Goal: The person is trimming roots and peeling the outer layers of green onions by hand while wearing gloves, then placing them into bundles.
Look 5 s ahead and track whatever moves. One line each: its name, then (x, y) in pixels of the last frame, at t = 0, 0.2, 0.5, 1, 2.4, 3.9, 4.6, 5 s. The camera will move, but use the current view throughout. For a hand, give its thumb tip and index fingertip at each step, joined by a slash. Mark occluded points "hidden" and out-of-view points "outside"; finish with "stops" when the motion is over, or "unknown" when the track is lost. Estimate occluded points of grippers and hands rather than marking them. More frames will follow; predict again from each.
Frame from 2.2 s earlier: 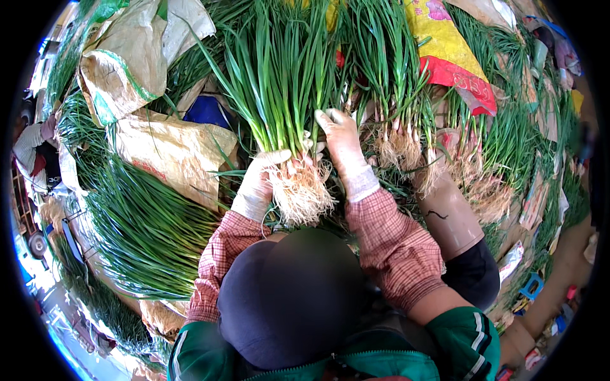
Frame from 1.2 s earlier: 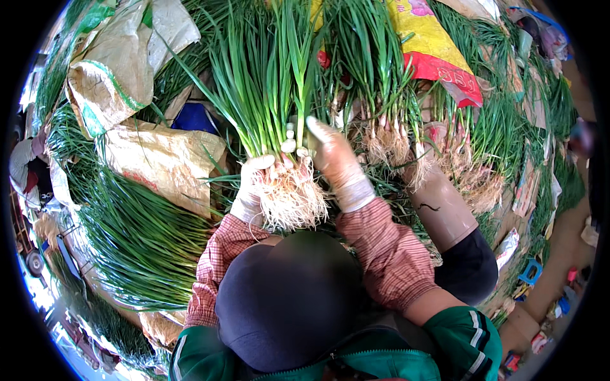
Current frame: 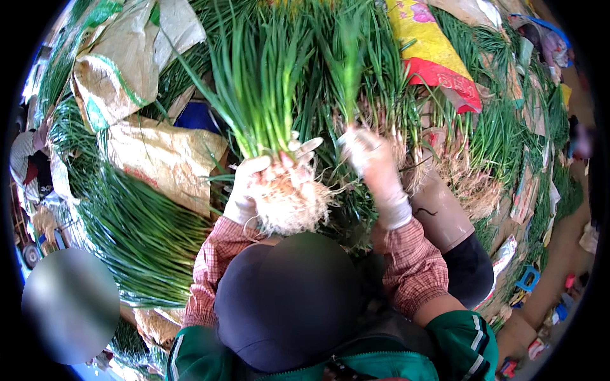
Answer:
large bunch of green onions: (269, 124) (278, 124) (274, 125) (262, 123) (270, 121) (272, 117) (282, 112) (232, 112)
single green onion: (350, 81) (308, 111) (296, 112) (280, 108) hidden hidden hidden hidden
left hand: (266, 159)/(296, 139) (280, 165)/(304, 149) (263, 158)/(290, 137) (249, 153)/(280, 133) (267, 145)/(289, 134) (272, 158)/(294, 147) (288, 162)/(306, 150) (220, 152)/(249, 125)
right hand: (347, 140)/(340, 141) (320, 140)/(321, 145) (324, 133)/(318, 129) (319, 107)/(306, 97) (359, 110)/(347, 114) (312, 148)/(314, 147) (314, 128)/(319, 131) (332, 137)/(328, 137)

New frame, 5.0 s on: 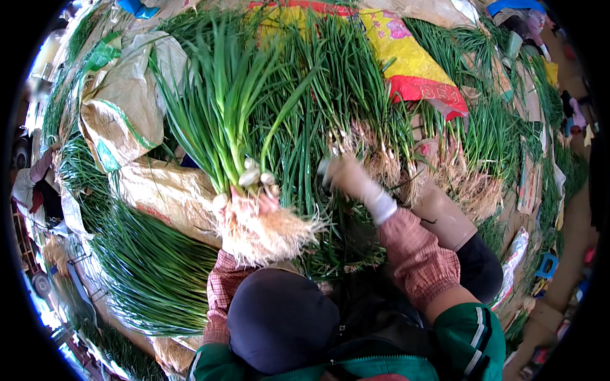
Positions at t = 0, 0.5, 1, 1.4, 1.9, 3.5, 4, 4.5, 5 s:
large bunch of green onions: (234, 152) (227, 153) (222, 164) (261, 161) (254, 161) (245, 159) (237, 164) (218, 168) (230, 169)
single thin green onion: hidden (342, 97) (375, 100) hidden hidden hidden hidden hidden hidden
left hand: (227, 189)/(250, 163) (215, 178)/(235, 170) (218, 196)/(240, 167) (259, 195)/(281, 164) (250, 190)/(272, 162) (239, 190)/(253, 156) (233, 199)/(251, 160) (214, 204)/(235, 158) (226, 199)/(245, 154)
right hand: (329, 164)/(326, 164) (368, 120)/(361, 122) (373, 137)/(365, 136) (315, 184)/(312, 189) (319, 134)/(311, 131) (326, 149)/(330, 146) (375, 149)/(385, 145) (327, 160)/(325, 145) (362, 129)/(355, 130)

